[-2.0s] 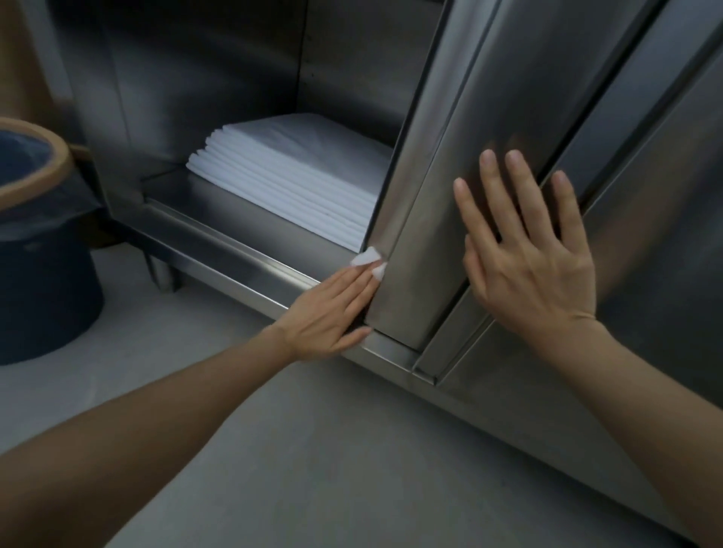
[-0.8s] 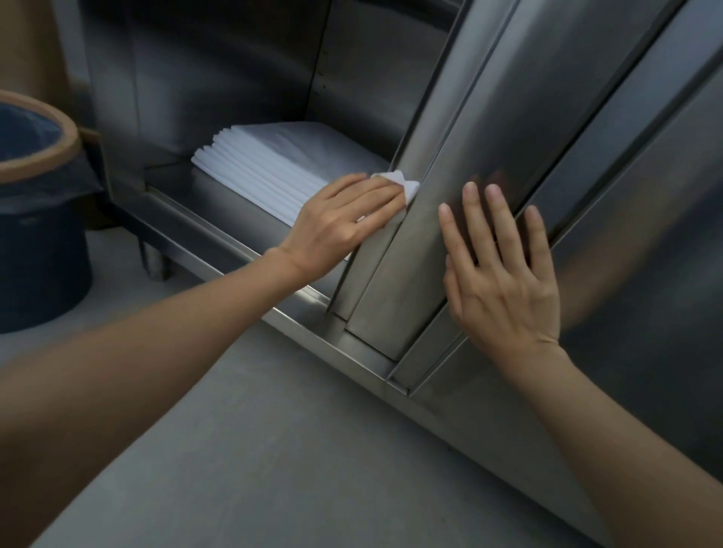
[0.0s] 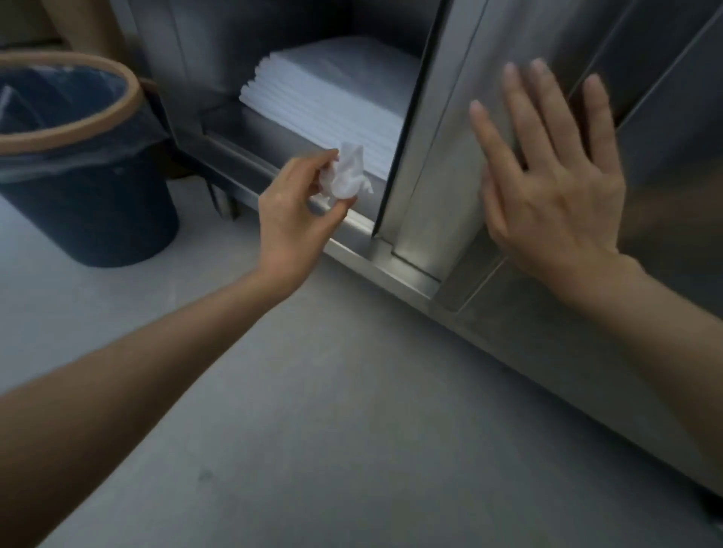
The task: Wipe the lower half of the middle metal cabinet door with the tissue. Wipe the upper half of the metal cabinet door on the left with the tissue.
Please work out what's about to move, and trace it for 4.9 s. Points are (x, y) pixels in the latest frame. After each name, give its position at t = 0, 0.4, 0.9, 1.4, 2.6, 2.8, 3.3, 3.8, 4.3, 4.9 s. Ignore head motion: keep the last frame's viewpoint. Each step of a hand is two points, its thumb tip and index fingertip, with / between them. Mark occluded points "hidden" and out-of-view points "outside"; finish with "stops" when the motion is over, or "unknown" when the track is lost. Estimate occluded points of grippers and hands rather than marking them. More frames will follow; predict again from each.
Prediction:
crumpled white tissue: (345, 176) (319, 219) hidden hidden hidden hidden hidden hidden hidden hidden
left hand: (354, 187)/(333, 158) (329, 229)/(309, 197) unknown
right hand: (505, 149)/(496, 87) (460, 232)/(450, 169) unknown

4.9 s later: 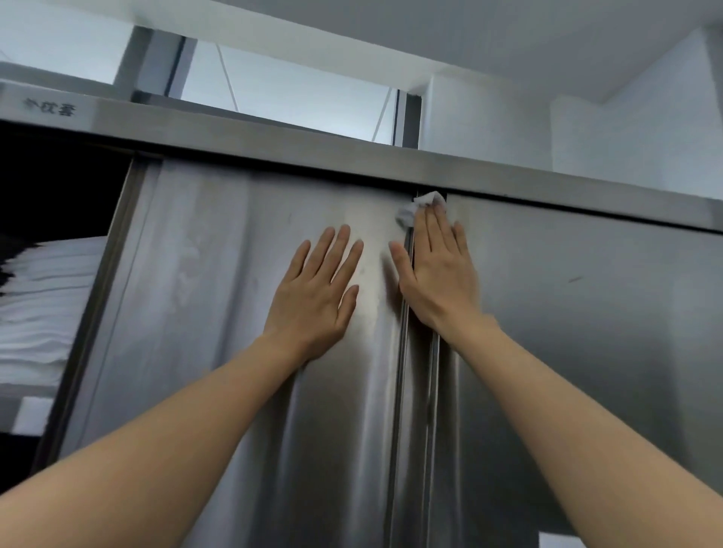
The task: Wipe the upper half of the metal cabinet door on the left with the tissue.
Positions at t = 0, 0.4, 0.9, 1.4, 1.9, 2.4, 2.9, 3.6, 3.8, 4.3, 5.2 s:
crumpled white tissue: (423, 208) (421, 199) (420, 198) (420, 211) (420, 220) (418, 247) (416, 273) (414, 325) (414, 328) (412, 338) (402, 518)
left hand: (353, 284)/(354, 239) (354, 283)/(354, 238) (354, 284)/(355, 239) (354, 284)/(355, 238) (352, 285)/(352, 239) (352, 284)/(353, 238) (352, 285)/(353, 239) (327, 425)/(326, 366) (312, 467)/(312, 407) stops
right hand: (393, 242)/(424, 202) (392, 232)/(427, 194) (393, 228)/(425, 191) (392, 243)/(425, 204) (393, 257)/(423, 219) (395, 285)/(422, 245) (391, 314)/(420, 269) (382, 378)/(419, 319) (379, 384)/(420, 325) (392, 377)/(420, 330) outside/(404, 520)

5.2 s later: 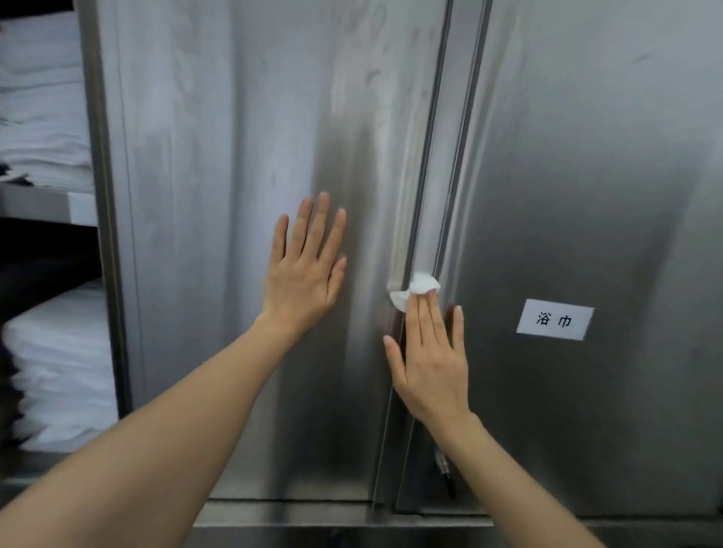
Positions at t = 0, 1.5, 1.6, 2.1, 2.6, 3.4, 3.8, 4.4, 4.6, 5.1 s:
crumpled white tissue: (416, 289) (416, 288) (414, 302) (417, 284) (410, 331) (386, 471) (385, 490) (398, 402) (413, 306) (409, 336)
left hand: (338, 252)/(334, 207) (342, 372)/(339, 330) stops
right hand: (391, 331)/(417, 291) (395, 330)/(422, 290) (394, 344)/(421, 306) (400, 321)/(427, 287) (385, 367)/(415, 334) (365, 513)/(387, 474) (361, 531)/(383, 492) (373, 439)/(398, 402) (404, 343)/(419, 307) (427, 337)/(411, 319)

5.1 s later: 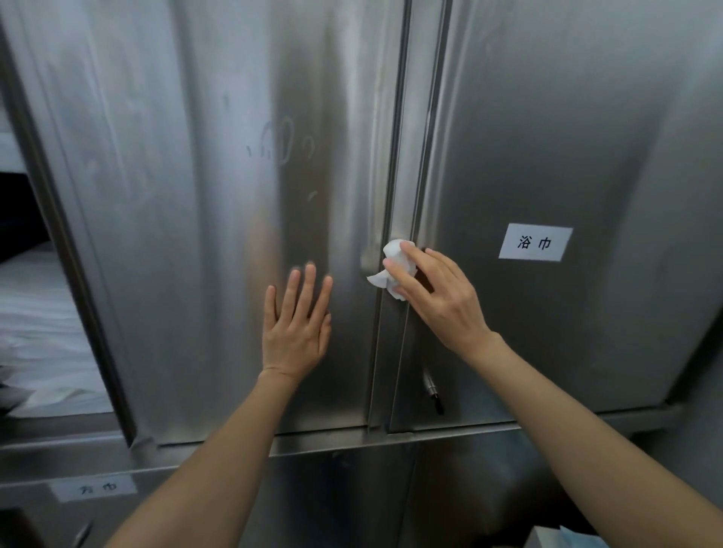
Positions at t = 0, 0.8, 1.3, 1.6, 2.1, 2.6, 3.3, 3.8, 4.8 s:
crumpled white tissue: (394, 269) (388, 286) (336, 292) (193, 219) outside outside outside outside outside
left hand: (325, 311)/(323, 274) (321, 315)/(321, 274) (221, 327)/(218, 282) (54, 265)/(52, 216) outside outside outside outside outside
right hand: (411, 269)/(396, 251) (397, 280)/(394, 269) (336, 294)/(344, 268) (201, 223)/(200, 195) outside outside outside outside outside

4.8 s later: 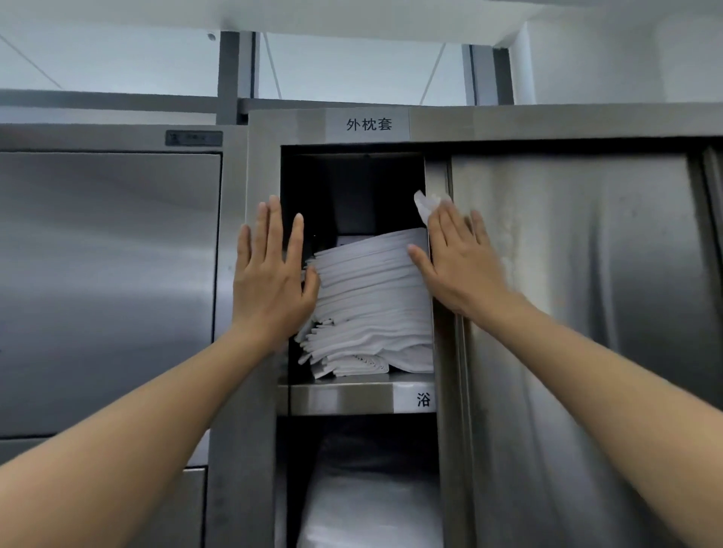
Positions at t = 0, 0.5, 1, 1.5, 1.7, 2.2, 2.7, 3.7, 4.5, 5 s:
crumpled white tissue: (430, 207) (435, 242) (438, 321) (439, 335) (444, 421) (443, 425) (448, 497) (458, 544) outside outside
left hand: (309, 264)/(291, 212) (305, 265)/(289, 215) (300, 268)/(286, 217) (280, 490)/(258, 434) (282, 490)/(258, 436) (282, 488)/(256, 438) (278, 491)/(254, 437) (277, 492)/(255, 437) outside outside
right hand: (410, 243)/(438, 209) (410, 287)/(442, 244) (415, 368)/(444, 326) (414, 385)/(445, 338) (417, 475)/(450, 424) (421, 477)/(451, 426) outside/(457, 496) outside/(462, 546) outside outside

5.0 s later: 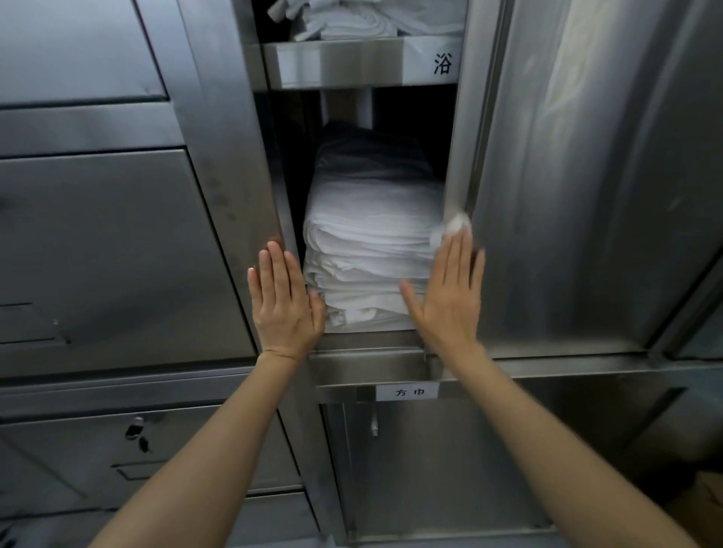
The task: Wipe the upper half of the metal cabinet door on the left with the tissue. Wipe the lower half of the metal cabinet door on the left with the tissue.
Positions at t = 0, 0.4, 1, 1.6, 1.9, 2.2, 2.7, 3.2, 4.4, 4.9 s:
crumpled white tissue: (452, 229) (433, 339) (436, 304) (447, 229) (450, 182) (447, 198) (458, 213) (686, 300) (671, 401) (651, 402)
left hand: (310, 284)/(281, 247) (310, 284)/(280, 249) (309, 284)/(280, 248) (310, 284)/(282, 246) (310, 289)/(277, 245) (297, 290)/(262, 246) (318, 337)/(303, 289) (549, 378)/(527, 336) (577, 434)/(583, 407) (576, 422)/(589, 405)
right hand: (403, 271)/(453, 230) (408, 374)/(439, 335) (416, 335)/(440, 299) (431, 265)/(453, 224) (447, 208)/(457, 180) (454, 212)/(459, 186) (478, 223)/(473, 198) (704, 315)/(704, 283) (675, 412)/(686, 398) (632, 416)/(649, 401)

